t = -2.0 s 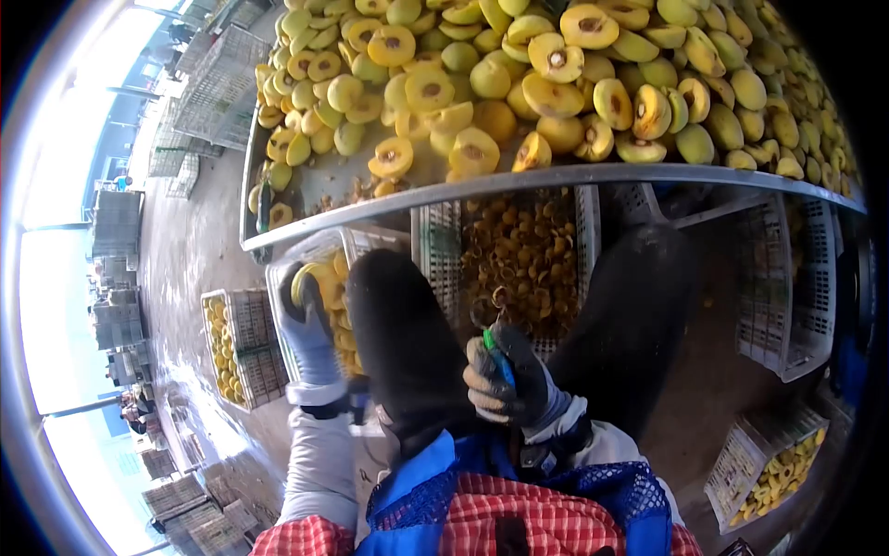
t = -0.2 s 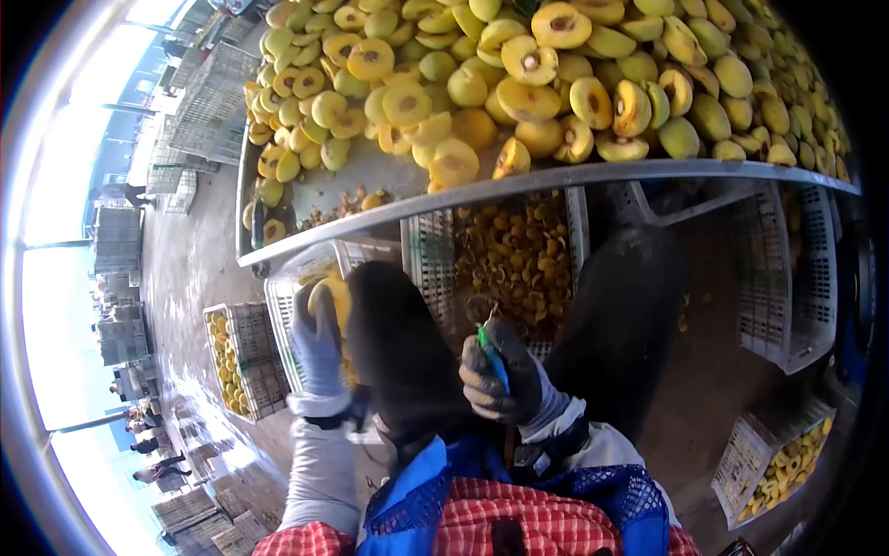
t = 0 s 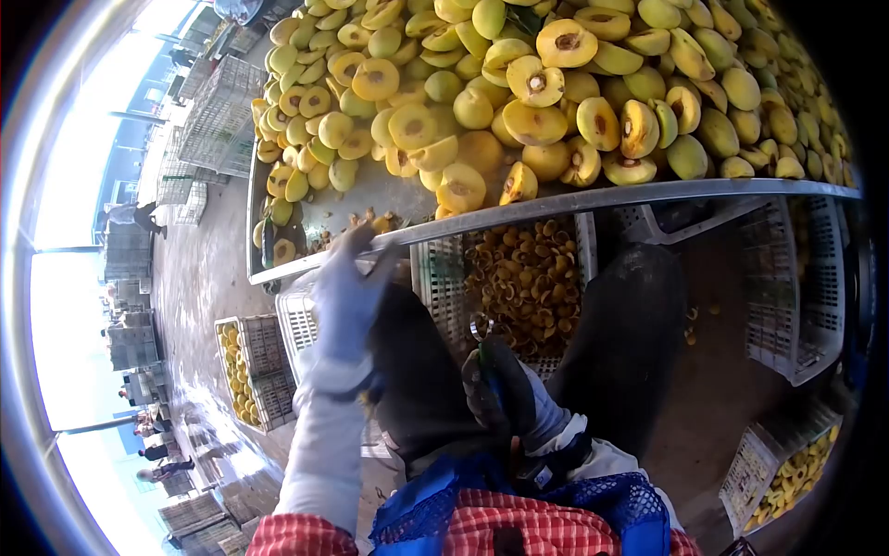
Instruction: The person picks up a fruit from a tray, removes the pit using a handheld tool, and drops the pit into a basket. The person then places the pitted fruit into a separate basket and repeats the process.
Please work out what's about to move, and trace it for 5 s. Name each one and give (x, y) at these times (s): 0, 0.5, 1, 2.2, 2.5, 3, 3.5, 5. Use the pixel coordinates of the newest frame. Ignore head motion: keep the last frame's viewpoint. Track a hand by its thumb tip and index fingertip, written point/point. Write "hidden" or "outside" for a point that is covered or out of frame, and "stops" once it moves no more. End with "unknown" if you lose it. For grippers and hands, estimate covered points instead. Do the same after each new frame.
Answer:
pitting tool with green and blue handle: (485, 356) (536, 314) (518, 341) hidden hidden (502, 356) (507, 353) (476, 390)
yellow peach half: (460, 188) (481, 197) (499, 303) (484, 328) (481, 327) (482, 332) (482, 332) (418, 341)
left hand: (395, 248)/(367, 233) (488, 201)/(476, 190) (484, 299)/(480, 275) (499, 321)/(496, 300) (496, 316)/(493, 302) (487, 315)/(490, 306) (482, 319)/(481, 303) (420, 341)/(404, 320)
right hand: (499, 338)/(475, 376) (526, 326)/(513, 320) (502, 352)/(504, 333) (492, 378)/(484, 360) (494, 367)/(482, 370) (493, 369)/(488, 362) (501, 367)/(503, 348) (489, 373)/(475, 415)

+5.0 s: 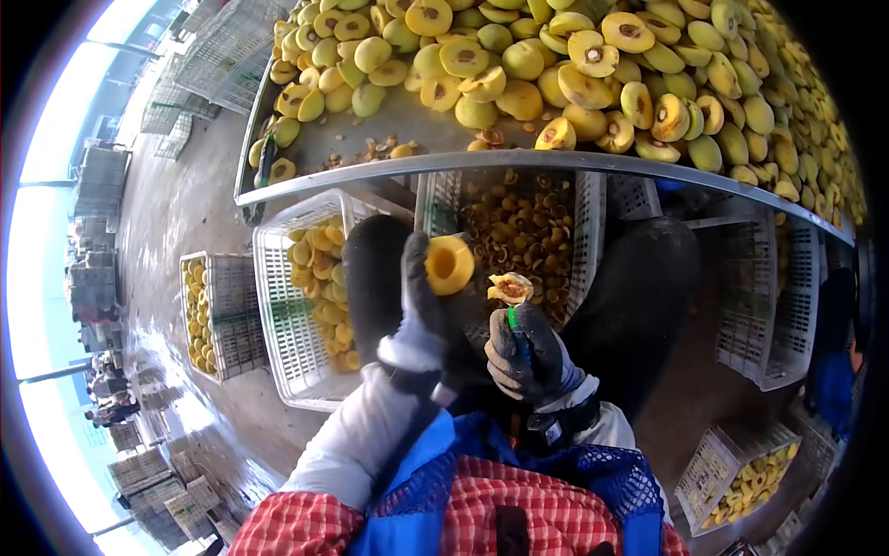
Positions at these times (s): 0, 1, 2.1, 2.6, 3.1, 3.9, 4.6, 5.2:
pitting tool with green and blue handle: (513, 320) (547, 221) (523, 295) (531, 292) (524, 326) (509, 289) (520, 267) (526, 279)
yellow peach half: (483, 83) (510, 178) (503, 251) (505, 255) (519, 270) hidden hidden hidden
peach pit with yellow flesh: (510, 288) (560, 187) hidden hidden hidden hidden hidden hidden
left hand: (447, 266)/(433, 241) (513, 198)/(521, 150) (510, 231)/(507, 221) (511, 245)/(506, 226) (531, 270)/(525, 239) (381, 114)/(361, 89) (498, 15)/(481, 1) (448, 97)/(420, 67)
right hand: (528, 302)/(508, 348) (556, 227)/(524, 244) (506, 312)/(514, 290) (517, 304)/(519, 292) (518, 352)/(491, 346) (520, 277)/(498, 311) (523, 257)/(507, 281) (529, 267)/(511, 288)

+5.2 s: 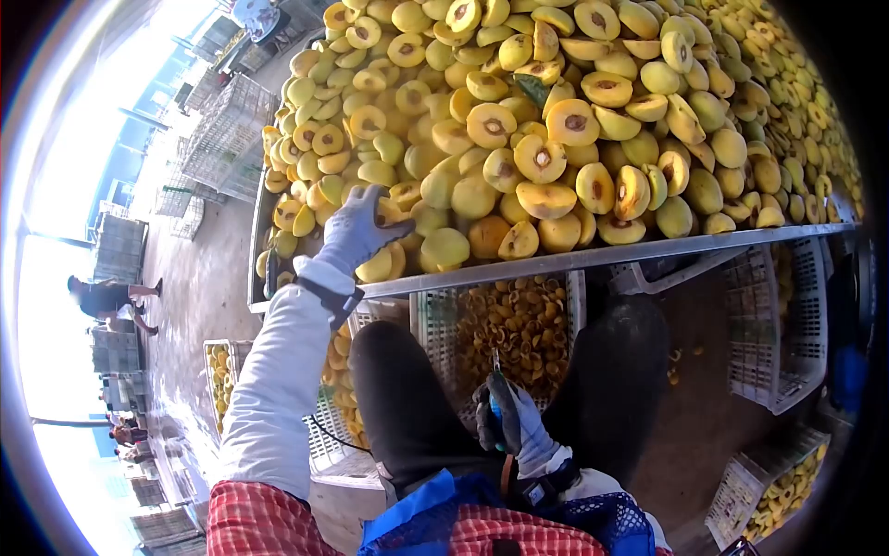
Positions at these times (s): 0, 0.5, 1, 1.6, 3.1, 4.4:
pitting tool with green and blue handle: (496, 385) (503, 366) (483, 411) (468, 434) (473, 382) (488, 394)
yellow peach half: (388, 215) (462, 369) (459, 389) (457, 398) hidden hidden
yellow peach half: (374, 264) (374, 264) (374, 264) (374, 264) hidden (460, 368)
peach pit with yellow flesh: hidden (468, 368) (468, 395) (463, 406) hidden hidden
left hand: (411, 224)/(384, 195) (444, 349)/(460, 331) (456, 380)/(462, 350) (462, 393)/(471, 371) (353, 270)/(336, 242) (459, 375)/(455, 340)
right hand: (496, 376)/(484, 393) (487, 377)/(488, 365) (469, 424)/(475, 417) (480, 416)/(466, 452) (463, 382)/(463, 379) (477, 403)/(476, 390)

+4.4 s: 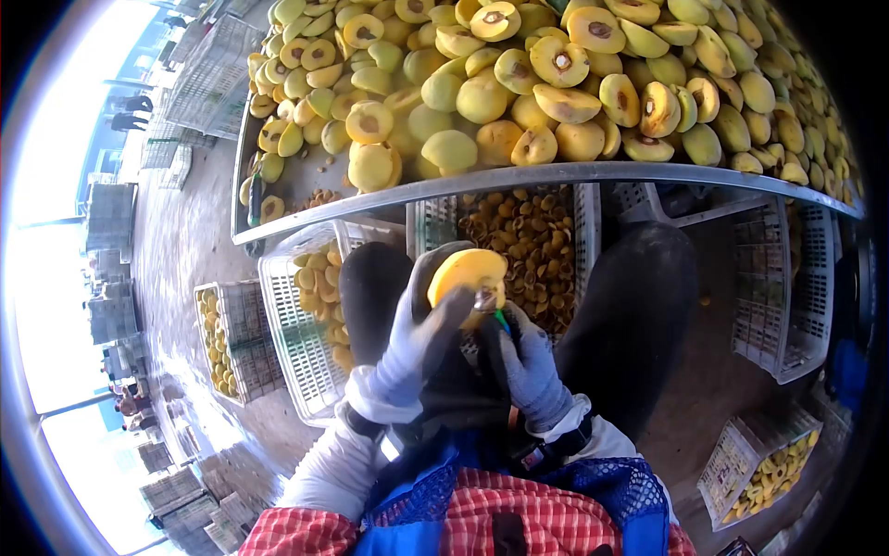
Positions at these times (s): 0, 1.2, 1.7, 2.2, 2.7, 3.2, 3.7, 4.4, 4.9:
pitting tool with green and blue handle: (500, 318) (499, 347) (464, 331) (487, 286) (489, 315) (496, 360) (489, 347) (488, 287) (489, 322)
yellow peach half: (369, 167) (369, 167) (369, 167) (441, 235) (458, 276) (489, 300) (310, 294) hidden hidden
yellow peach half: hidden hidden hidden (389, 169) (389, 169) (389, 169) (389, 169) (436, 229) (465, 285)
peach pit with yellow flesh: (479, 296) (502, 312) hidden hidden hidden hidden hidden hidden hidden
peach pit with yellow flesh: hidden hidden hidden (447, 244) (461, 263) (477, 285) (491, 304) hidden hidden
left hand: (469, 291)/(462, 250) (433, 279)/(461, 272) (370, 192)/(328, 168) (444, 241)/(439, 200) (466, 272)/(447, 235) (499, 303)/(500, 259) (312, 294)/(309, 277) (437, 203)/(428, 190) (458, 271)/(462, 248)
right hand: (488, 328)/(486, 313) (512, 329)/(491, 369) (477, 317)/(459, 359) (474, 297)/(476, 280) (476, 328)/(478, 304) (501, 370)/(474, 378) (504, 330)/(481, 370) (476, 300)/(475, 275) (470, 345)/(471, 315)

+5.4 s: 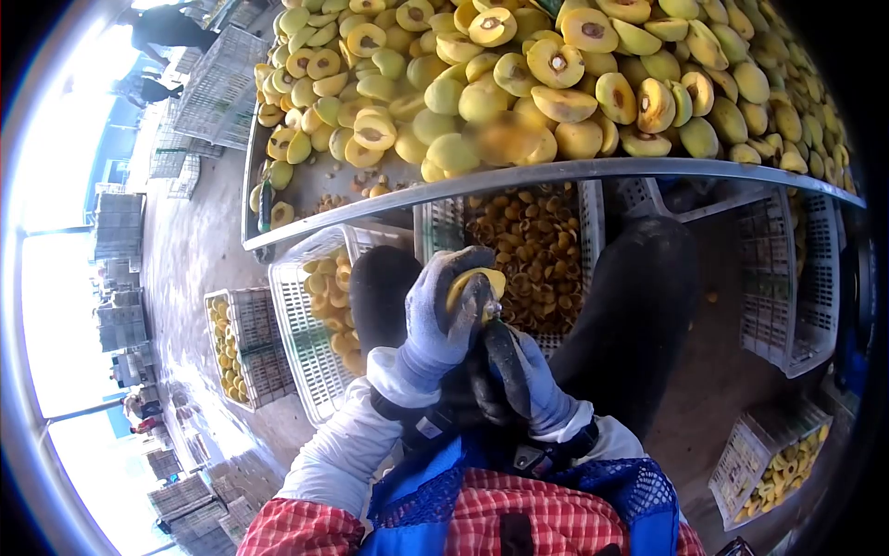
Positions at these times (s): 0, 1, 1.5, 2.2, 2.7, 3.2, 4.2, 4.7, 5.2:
pitting tool with green and blue handle: (493, 325) (484, 332) (480, 336) (480, 270) (477, 316) (485, 351) (480, 306) (479, 293) (484, 331)
yellow peach half: (475, 289) (462, 314) (319, 297) hidden hidden hidden hidden hidden hidden
yellow peach half: (374, 132) (374, 132) (374, 132) (439, 231) (455, 286) (475, 309) hidden hidden hidden
yellow peach half: (363, 153) (363, 153) (363, 153) (363, 153) (363, 153) (363, 153) (364, 141) (461, 264) (465, 295)
peach pit with yellow flesh: hidden hidden (476, 306) (483, 236) hidden hidden hidden hidden hidden
peach pit with yellow flesh: hidden hidden hidden hidden (461, 290) (474, 319) hidden hidden hidden
peach pit with yellow flesh: hidden hidden hidden hidden hidden hidden hidden (461, 271) (467, 307)
left hand: (475, 285)/(478, 257) (462, 311)/(463, 284) (323, 290)/(317, 276) (444, 220)/(438, 193) (441, 260)/(455, 253) (467, 287)/(485, 284) (370, 148)/(348, 135) (448, 241)/(458, 234) (453, 272)/(467, 266)
right hand: (491, 333)/(469, 350) (484, 347)/(467, 369) (492, 322)/(468, 358) (487, 261)/(468, 289) (464, 326)/(471, 302) (496, 332)/(486, 376) (491, 295)/(472, 331) (469, 303)/(473, 280) (472, 345)/(473, 318)

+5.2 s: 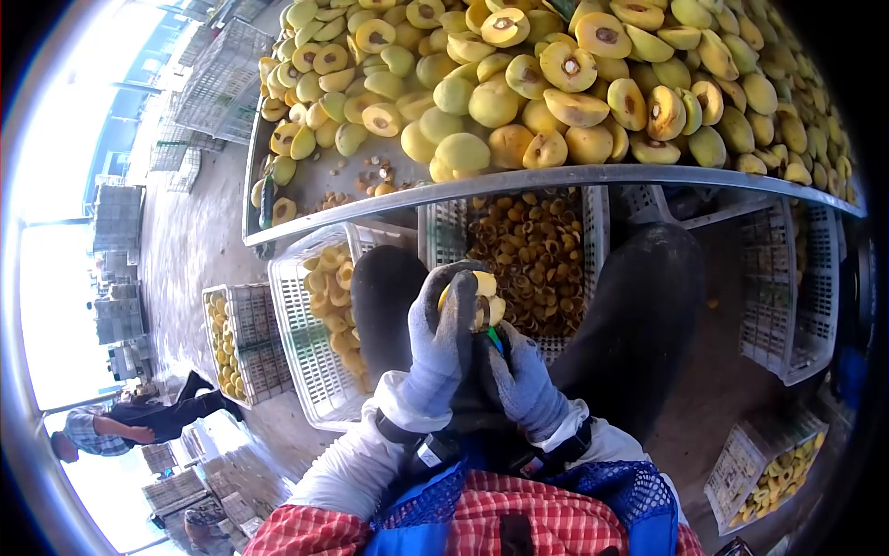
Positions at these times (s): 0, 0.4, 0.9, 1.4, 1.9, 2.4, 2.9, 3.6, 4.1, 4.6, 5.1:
pitting tool with green and blue handle: (492, 335) (490, 346) (499, 341) (509, 361) (482, 317) (523, 287) (505, 316) (536, 306) (514, 331) (513, 335) (512, 353)
yellow peach half: (474, 299) (475, 308) (479, 312) (481, 316) hidden hidden hidden hidden hidden hidden hidden
yellow peach half: (382, 120) (382, 120) (382, 120) (382, 120) (382, 120) (388, 165) (477, 289) (476, 305) (482, 297) (488, 303) (509, 306)
peach pit with yellow flesh: (476, 311) (471, 319) (486, 317) (503, 324) hidden hidden hidden hidden hidden hidden hidden
left hand: (464, 276)/(476, 270) (453, 283)/(469, 277) (463, 290)/(478, 279) (450, 289)/(479, 292) (382, 193)/(367, 173) (404, 173)/(393, 157) (449, 268)/(478, 264) (482, 305)/(486, 274) (470, 288)/(483, 279) (484, 293)/(487, 277) (515, 303)/(523, 278)
right hand: (480, 349)/(481, 322) (482, 357)/(474, 345) (487, 353)/(490, 329) (526, 334)/(510, 386) (494, 310)/(472, 344) (518, 291)/(499, 306) (494, 330)/(502, 309) (520, 318)/(530, 295) (496, 343)/(515, 328) (505, 349)/(503, 325) (528, 338)/(513, 377)

